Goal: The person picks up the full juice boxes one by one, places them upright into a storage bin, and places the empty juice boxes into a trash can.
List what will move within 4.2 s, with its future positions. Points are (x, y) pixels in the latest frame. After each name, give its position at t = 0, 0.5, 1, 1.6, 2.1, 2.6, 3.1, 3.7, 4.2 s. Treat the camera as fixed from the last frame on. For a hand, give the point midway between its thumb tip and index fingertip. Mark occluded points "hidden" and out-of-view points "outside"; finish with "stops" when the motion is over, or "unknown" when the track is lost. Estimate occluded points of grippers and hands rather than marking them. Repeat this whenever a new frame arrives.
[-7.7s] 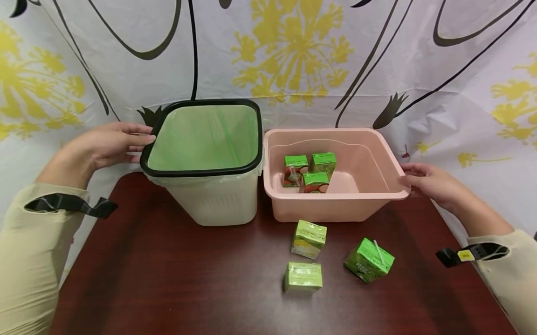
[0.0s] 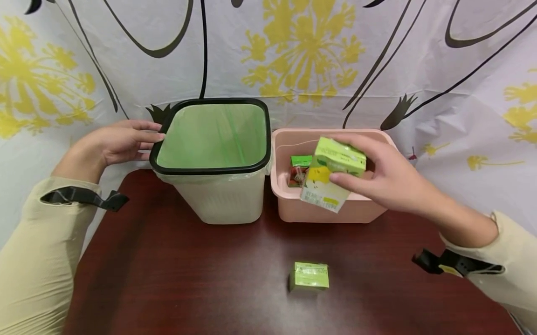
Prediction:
light green and yellow juice box: (332, 175) (283, 116) (243, 124) hidden hidden hidden hidden hidden hidden
light green and yellow juice box: (310, 278) (310, 278) (310, 278) (310, 278) (310, 278) (310, 278) (310, 278) (307, 277) (312, 251)
right hand: (330, 161) (281, 98) (240, 101) (240, 132) (279, 190) (323, 245) (322, 269) (303, 274) (307, 242)

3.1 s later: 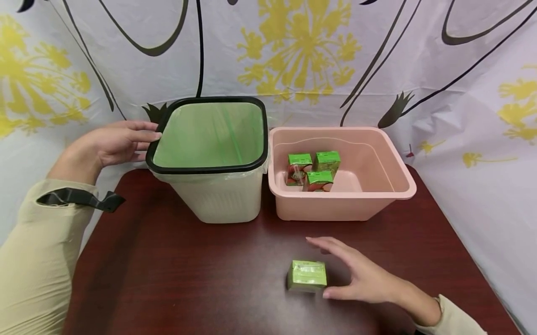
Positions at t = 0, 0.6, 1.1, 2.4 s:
light green and yellow juice box: (307, 276) (305, 275) (309, 250) (246, 112)
right hand: (320, 267) (302, 272) (305, 241) (243, 80)

